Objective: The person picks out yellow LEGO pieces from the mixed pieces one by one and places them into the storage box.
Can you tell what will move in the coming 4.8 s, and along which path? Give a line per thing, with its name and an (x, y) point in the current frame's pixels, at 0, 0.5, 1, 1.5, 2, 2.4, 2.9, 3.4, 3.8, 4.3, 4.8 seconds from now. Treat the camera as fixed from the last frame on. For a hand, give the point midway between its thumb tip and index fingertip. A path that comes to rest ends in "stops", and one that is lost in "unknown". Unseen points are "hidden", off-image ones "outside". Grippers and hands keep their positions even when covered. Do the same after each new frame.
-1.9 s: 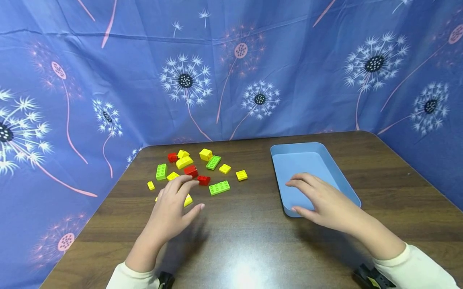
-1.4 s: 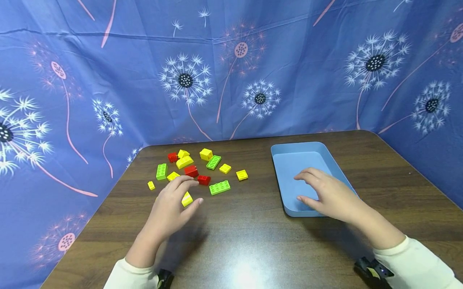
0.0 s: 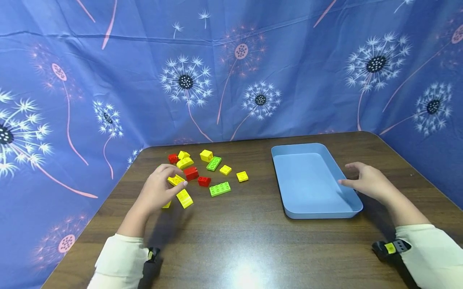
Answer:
yellow sloped brick: (166, 205) (166, 205) (166, 205) (165, 203) (166, 198) (169, 189) (189, 175) (223, 165) (249, 163) (283, 163) (301, 169)
left hand: (187, 182) (176, 181) (173, 191) (173, 203) (170, 201) (172, 192) (193, 177) (230, 167) (256, 163) (293, 161) (308, 172)
right hand: (349, 174) (349, 179) (351, 183) stops

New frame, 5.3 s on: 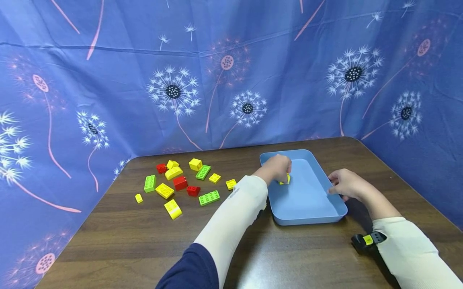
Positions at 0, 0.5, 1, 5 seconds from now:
flat yellow rectangular brick: (164, 191) (164, 191) (164, 191) (171, 184)
left hand: (291, 178) (294, 175) (297, 176) (177, 186)

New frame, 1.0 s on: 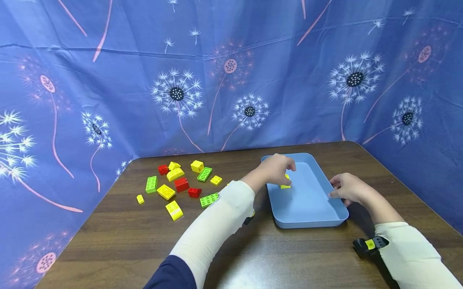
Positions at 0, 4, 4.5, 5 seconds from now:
flat yellow rectangular brick: (166, 192) (173, 185) (197, 179) (222, 172)
left hand: (299, 179) (179, 188) (204, 183) (230, 176)

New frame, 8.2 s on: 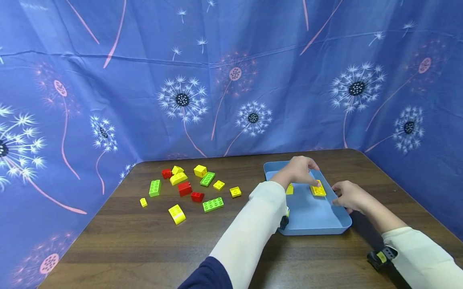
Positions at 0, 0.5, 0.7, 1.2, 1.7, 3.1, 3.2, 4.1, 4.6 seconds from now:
left hand: (326, 179) (323, 172) (315, 175) (290, 185) (269, 191) (197, 198) (192, 198) (153, 194) (151, 201)

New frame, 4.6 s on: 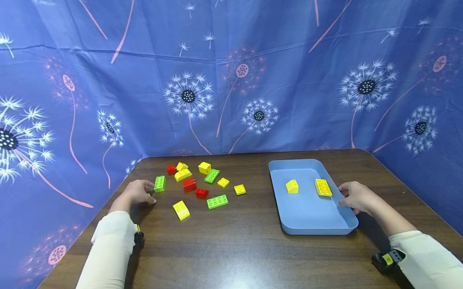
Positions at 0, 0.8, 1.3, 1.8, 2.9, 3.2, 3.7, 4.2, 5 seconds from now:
tiny yellow brick: (149, 197) (150, 197) (154, 187) (178, 175) (232, 179) (250, 182) (281, 186) (306, 178) (320, 191)
left hand: (156, 196) (152, 200) (157, 192) (184, 179) (240, 184) (258, 187) (289, 191) (316, 184) (330, 191)

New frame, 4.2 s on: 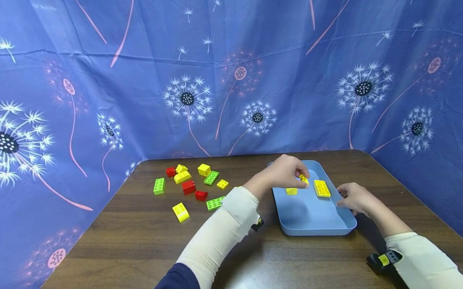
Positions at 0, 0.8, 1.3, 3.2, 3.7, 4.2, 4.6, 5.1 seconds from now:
tiny yellow brick: (304, 179) (318, 192) (315, 200) stops
left hand: (314, 184) (329, 191) (323, 194) (235, 198) (207, 197) (192, 202) stops

